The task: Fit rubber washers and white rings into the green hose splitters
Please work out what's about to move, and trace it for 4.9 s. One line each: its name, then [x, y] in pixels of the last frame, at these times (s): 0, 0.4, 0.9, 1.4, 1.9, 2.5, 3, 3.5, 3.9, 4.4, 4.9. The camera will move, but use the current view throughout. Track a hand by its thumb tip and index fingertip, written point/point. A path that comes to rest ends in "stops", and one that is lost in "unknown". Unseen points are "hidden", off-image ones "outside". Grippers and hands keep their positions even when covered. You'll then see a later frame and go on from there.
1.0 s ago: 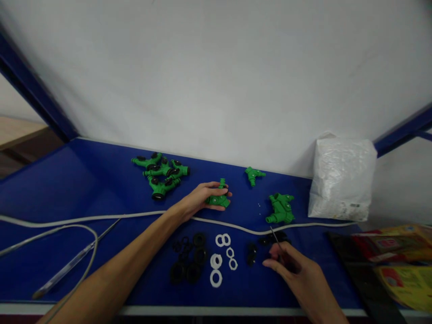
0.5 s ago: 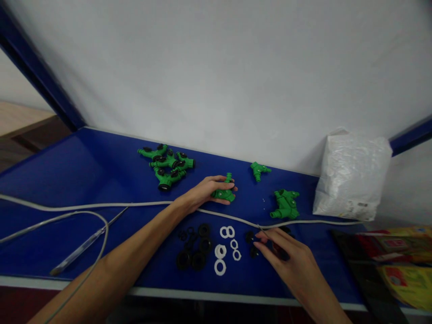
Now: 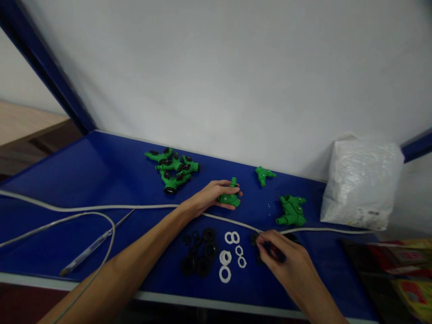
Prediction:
green Y-shaped hose splitter: [231, 197] [228, 191] [230, 185] [235, 184] [239, 185] [237, 188] [235, 190] [237, 189] [235, 190] [234, 193] [228, 189]
red-handled screwdriver: [269, 248] [258, 207] [252, 191] [257, 187] [265, 184] [264, 190] [249, 202] [257, 204] [258, 198] [254, 198] [260, 192]
black valve knob: [254, 241] [246, 212] [240, 191] [246, 185] [251, 181] [252, 185] [247, 188] hidden hidden hidden [240, 192]
left hand: [242, 189]/[242, 189] [238, 189]/[236, 182] [238, 191]/[232, 178] [240, 190]/[234, 182] [241, 186]/[241, 182] [243, 183]/[243, 185] [244, 180]/[244, 185] [252, 187]/[248, 183] [249, 189]/[247, 186] [246, 196]/[242, 195] [240, 183]/[237, 186]
right hand: [261, 243]/[258, 247] [250, 216]/[249, 216] [241, 197]/[242, 197] [244, 188]/[244, 190] [250, 185]/[249, 187] [251, 190]/[249, 189] [250, 198]/[243, 190] [256, 197]/[246, 189] [252, 194]/[249, 192] [246, 200]/[250, 202] [248, 192]/[247, 193]

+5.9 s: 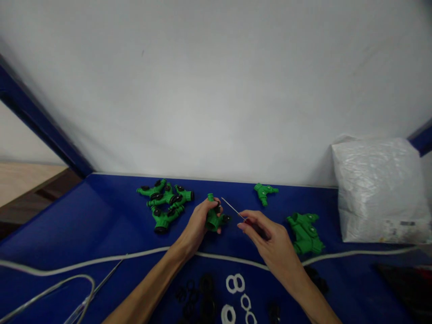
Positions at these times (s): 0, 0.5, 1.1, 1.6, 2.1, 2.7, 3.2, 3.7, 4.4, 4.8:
green Y-shaped hose splitter: [215, 218] [215, 217] [213, 223] [213, 229] [213, 229] [212, 224] [210, 222] [211, 222] stops
red-handled screwdriver: [243, 219] [251, 213] [248, 233] [242, 233] [240, 231] [231, 219] [227, 216] stops
black valve knob: [226, 219] [224, 219] [224, 228] [223, 235] [224, 236] [221, 228] stops
left hand: [218, 202]/[221, 204] [219, 197]/[224, 199] [218, 203]/[222, 208] [222, 207]/[224, 214] [221, 206]/[226, 213] [209, 199]/[216, 210] [207, 195]/[212, 209] unknown
right hand: [239, 223]/[237, 218] [256, 220]/[246, 212] [289, 257]/[251, 243] [278, 260]/[244, 245] [271, 252]/[240, 230] [250, 238]/[223, 213] [242, 230]/[219, 222] [241, 230]/[224, 231] [247, 230]/[226, 225] [244, 228]/[218, 220]

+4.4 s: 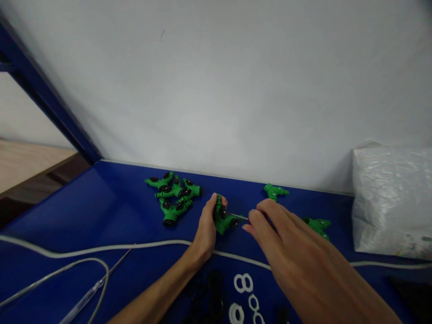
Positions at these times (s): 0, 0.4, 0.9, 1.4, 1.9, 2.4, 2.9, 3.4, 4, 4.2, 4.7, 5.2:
right hand: [272, 235]/[245, 226] [268, 232]/[237, 221] [270, 232]/[238, 218] [270, 231]/[239, 222] [262, 223]/[240, 219] [255, 218]/[244, 220] [271, 230]/[241, 220] [272, 231]/[243, 215] [273, 230]/[240, 212] [275, 231]/[242, 221] [279, 238]/[242, 218] [272, 227]/[246, 223]

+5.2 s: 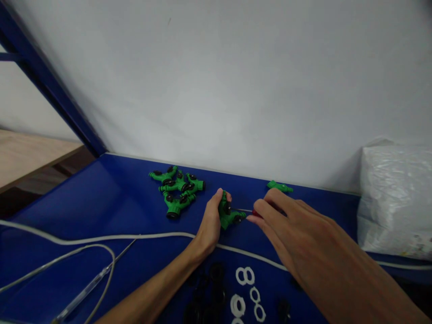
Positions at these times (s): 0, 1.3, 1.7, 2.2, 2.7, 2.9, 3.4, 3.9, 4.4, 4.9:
red-handled screwdriver: [252, 212] [250, 216] [246, 210] [247, 212] [248, 214] [243, 209] [235, 209] [245, 211] [258, 218] [251, 214]
black valve knob: [238, 220] [235, 218] [235, 220] [233, 217] [232, 214] [231, 214] [234, 216] [237, 219] stops
left hand: [222, 189]/[229, 202] [220, 188]/[227, 201] [222, 185]/[227, 202] [221, 185]/[226, 203] [214, 184]/[223, 201] [214, 183]/[223, 200] [218, 186]/[225, 203] [222, 187]/[227, 204] [223, 187]/[228, 203] [226, 187]/[229, 205]
right hand: [277, 220]/[251, 217] [271, 228]/[247, 219] [275, 227]/[252, 219] [257, 231]/[244, 225] [252, 222]/[247, 205] [264, 231]/[242, 206] [256, 226]/[243, 222] [267, 221]/[251, 212] [281, 233]/[257, 223] [260, 231]/[251, 228]

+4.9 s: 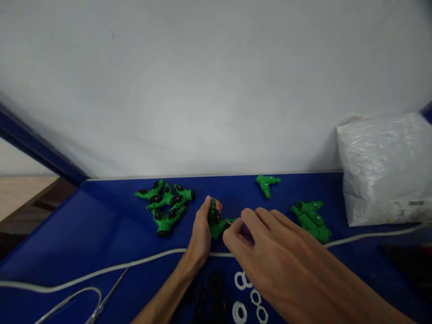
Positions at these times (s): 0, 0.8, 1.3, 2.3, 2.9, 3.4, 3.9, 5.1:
red-handled screwdriver: [231, 224] [233, 226] [236, 227] [237, 229] [253, 230] [250, 228] [252, 233] [247, 232]
right hand: [240, 242]/[232, 238] [260, 251]/[238, 238] [252, 245]/[240, 240] [257, 246]/[240, 244] [250, 229]/[257, 242] [268, 233]/[253, 221] [260, 236]/[255, 241] [273, 237]/[249, 229]

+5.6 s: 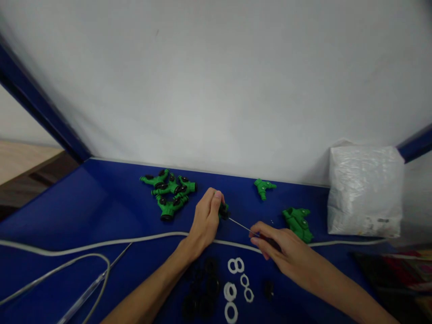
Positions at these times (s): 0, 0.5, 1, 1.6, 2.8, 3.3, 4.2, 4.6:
green Y-shaped hose splitter: [223, 210] [224, 213] [235, 220] [227, 214] [242, 219] [243, 221] [246, 224] [246, 227]
red-handled screwdriver: [252, 232] [246, 254] hidden hidden [258, 259] stops
left hand: [218, 191]/[223, 206] [222, 189]/[228, 194] [236, 193]/[244, 197] [200, 284]/[205, 268] [244, 198]/[237, 201] [237, 201]/[233, 206] [243, 205]/[241, 204] [246, 208]/[248, 207]
right hand: [252, 238]/[253, 248] [251, 259]/[247, 252] [223, 235]/[229, 198] [224, 229]/[222, 209] [242, 206]/[228, 206] unknown

